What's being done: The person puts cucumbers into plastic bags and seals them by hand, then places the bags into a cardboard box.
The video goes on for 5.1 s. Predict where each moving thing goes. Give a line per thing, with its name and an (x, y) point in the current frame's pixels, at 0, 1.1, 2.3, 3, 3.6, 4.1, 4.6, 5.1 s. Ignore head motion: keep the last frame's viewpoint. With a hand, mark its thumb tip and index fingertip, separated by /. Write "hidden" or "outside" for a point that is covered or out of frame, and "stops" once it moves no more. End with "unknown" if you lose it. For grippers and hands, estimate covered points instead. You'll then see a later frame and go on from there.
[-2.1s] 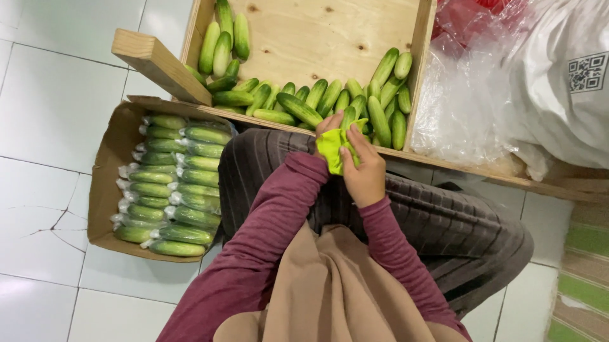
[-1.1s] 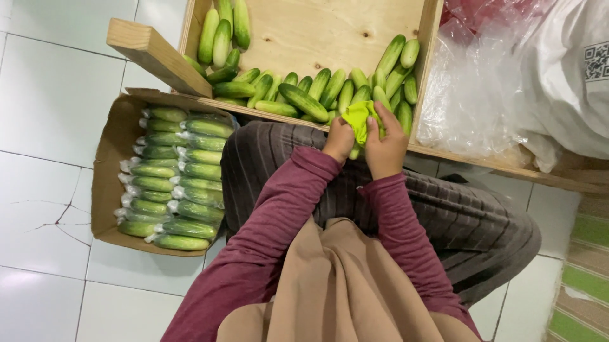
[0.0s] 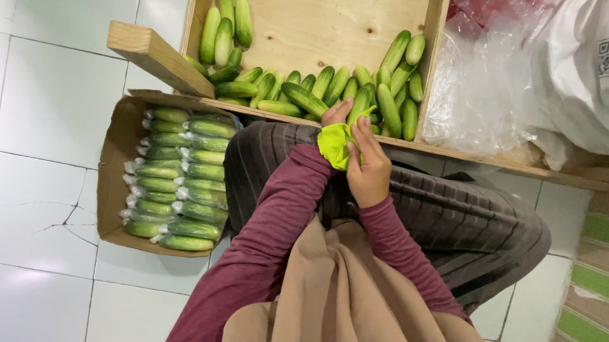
green cucumber: (353, 122) (356, 132) (346, 116) (343, 114) (356, 131) (418, 165) (427, 171) (429, 166)
lime green cloth: (337, 143) (353, 124) (334, 141) (334, 142) (377, 116) (394, 112) stops
left hand: (354, 98)/(355, 102) (358, 98)/(364, 104) (346, 101)/(345, 97) (340, 97)/(342, 94) (351, 106)/(351, 104) (434, 142)/(425, 134) (468, 114)/(469, 94) (452, 111)/(461, 86)
right hand: (351, 143)/(353, 124) (366, 117)/(368, 98) (346, 136)/(350, 115) (346, 138)/(350, 117) (393, 110)/(402, 99) (414, 156)/(429, 141) (424, 164)/(432, 153) (427, 160)/(436, 148)

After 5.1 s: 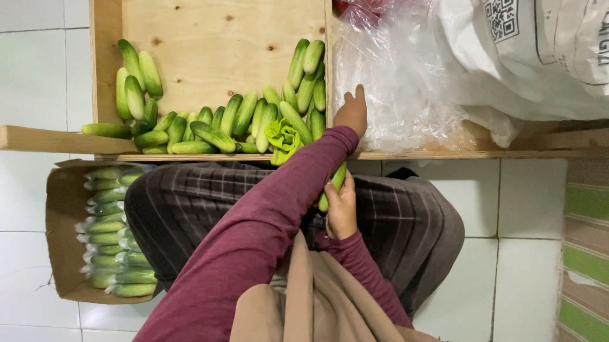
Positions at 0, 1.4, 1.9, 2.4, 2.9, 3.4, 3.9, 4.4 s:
green cucumber: (333, 185) (323, 174) (247, 193) (243, 181) (219, 163) (146, 192) (200, 178) (191, 187)
clear plastic bag: (366, 100) (302, 164) (220, 194) (219, 180) (207, 202) (200, 209) (200, 214) (201, 222)
left hand: (357, 117)/(360, 88) (287, 214)/(286, 192) (202, 161)/(216, 154) (195, 149)/(202, 140) (216, 180)/(209, 176) (205, 194)/(210, 180) (224, 187)/(218, 176) (193, 190)/(207, 167)
right hand: (327, 181)/(341, 163) (303, 171)/(321, 153) (226, 202)/(241, 172) (247, 181)/(235, 147) (208, 183)/(253, 120) (151, 198)/(145, 175) (180, 194)/(190, 159) (194, 186)/(197, 187)

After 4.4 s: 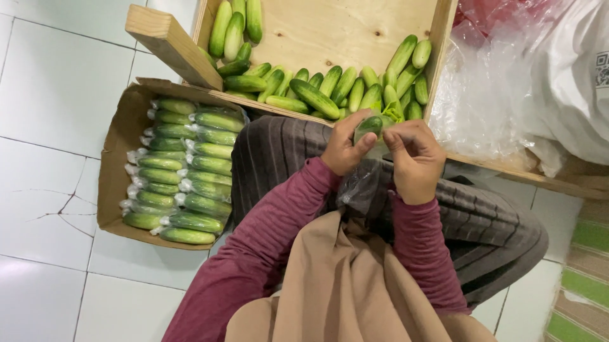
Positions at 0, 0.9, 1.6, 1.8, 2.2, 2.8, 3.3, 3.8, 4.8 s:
green cucumber: (368, 131) (383, 126) (397, 153) (398, 154) (401, 156) (356, 118) (359, 131) (350, 136) (378, 139)
clear plastic bag: (366, 166) (391, 148) (406, 155) (419, 153) (448, 147) (376, 88) (358, 89) (353, 94) (408, 117)
left hand: (374, 134)/(379, 117) (379, 149)/(383, 121) (401, 150)/(419, 126) (411, 152)/(420, 139) (418, 183)/(421, 140) (382, 121)/(370, 110) (366, 116)/(363, 108) (364, 117)/(361, 115) (395, 160)/(395, 105)
right hand: (385, 129)/(385, 131) (424, 138)/(409, 134) (423, 149)/(418, 152) (431, 152)/(426, 154) (513, 158)/(483, 163) (367, 154)/(380, 139) (397, 140)/(399, 143) (387, 161)/(389, 155) (430, 133)/(426, 133)

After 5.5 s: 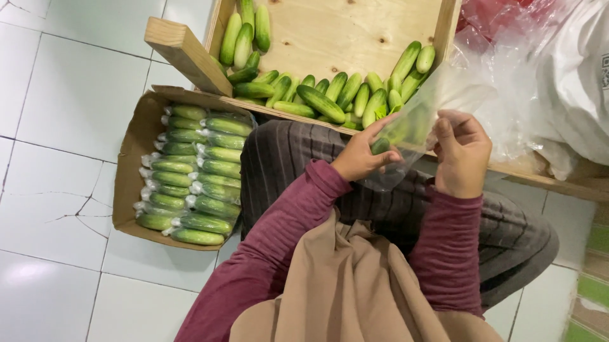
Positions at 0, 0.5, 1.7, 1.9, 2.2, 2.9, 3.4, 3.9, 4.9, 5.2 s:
green cucumber: (382, 146) (383, 148) (362, 150) (367, 152) (369, 153) (373, 151) (365, 145) (366, 139) (349, 132) (366, 133)
clear plastic bag: (419, 122) (424, 123) (382, 107) (395, 112) (402, 114) (406, 115) (391, 106) (373, 97) (344, 90) (360, 92)
left hand: (399, 156)/(401, 114) (402, 160)/(402, 115) (375, 126)/(376, 105) (393, 136)/(386, 107) (396, 139)/(388, 111) (396, 140)/(388, 111) (383, 126)/(385, 124) (380, 129)/(379, 113) (352, 107)/(359, 105) (342, 109)/(368, 103)
right hand: (441, 119)/(441, 117) (495, 100)/(495, 110) (392, 151)/(398, 136) (388, 142)/(395, 138) (395, 140)/(403, 141) (408, 140)/(419, 142) (386, 146)/(396, 134) (375, 146)/(383, 140) (360, 148)/(357, 142) (364, 148)/(376, 131)

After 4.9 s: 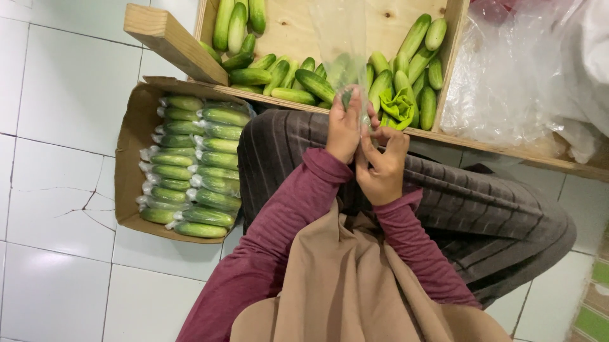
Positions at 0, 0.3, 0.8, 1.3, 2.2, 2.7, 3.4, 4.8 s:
green cucumber: (353, 119) (370, 120) (377, 128) (362, 146) (373, 205) (369, 215) hidden (406, 131)
clear plastic bag: (346, 74) (364, 75) (372, 81) (360, 91) (410, 157) (401, 183) (404, 153) (401, 124)
left hand: (355, 91)/(363, 89) (345, 94)/(373, 86) (382, 103)/(390, 82) (369, 81)/(388, 89) (421, 157)/(398, 180) (416, 162)/(400, 189) (391, 164)/(388, 167) (405, 119)/(398, 119)
right hand: (364, 138)/(360, 132) (369, 137)/(381, 119) (383, 146)/(392, 128) (371, 159)/(372, 145) (509, 85)/(481, 84) (421, 153)/(413, 148) (443, 145)/(436, 146) (380, 145)/(380, 146)

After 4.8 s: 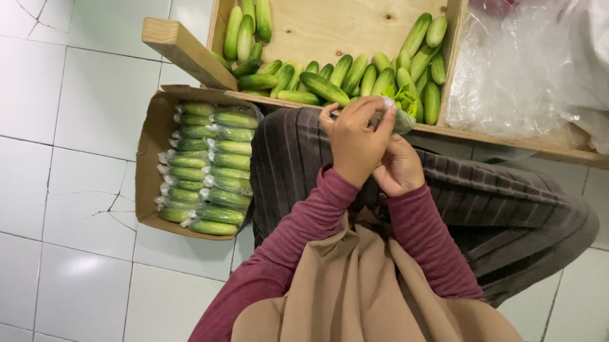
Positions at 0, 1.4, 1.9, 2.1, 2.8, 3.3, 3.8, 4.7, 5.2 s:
green cucumber: (398, 121) (402, 170) (395, 174) (390, 173) (385, 176) (376, 155) (365, 146) (373, 188) (369, 186)
clear plastic bag: (393, 114) (405, 157) (396, 160) (393, 159) (389, 162) (386, 148) (375, 140) (383, 177) (385, 172)
left hand: (395, 109)/(388, 109) (417, 151)/(406, 145) (407, 150)/(396, 145) (403, 148)/(399, 144) (401, 150)/(396, 148) (398, 146)/(393, 140) (380, 131)/(386, 126) (401, 146)/(401, 137) (409, 156)/(411, 143)
right hand: (375, 137)/(375, 137) (420, 137)/(421, 138) (412, 142)/(406, 125) (405, 146)/(401, 120) (401, 143)/(400, 131) (396, 138)/(393, 140) (387, 139)/(387, 141) (402, 151)/(405, 140) (419, 137)/(419, 136)

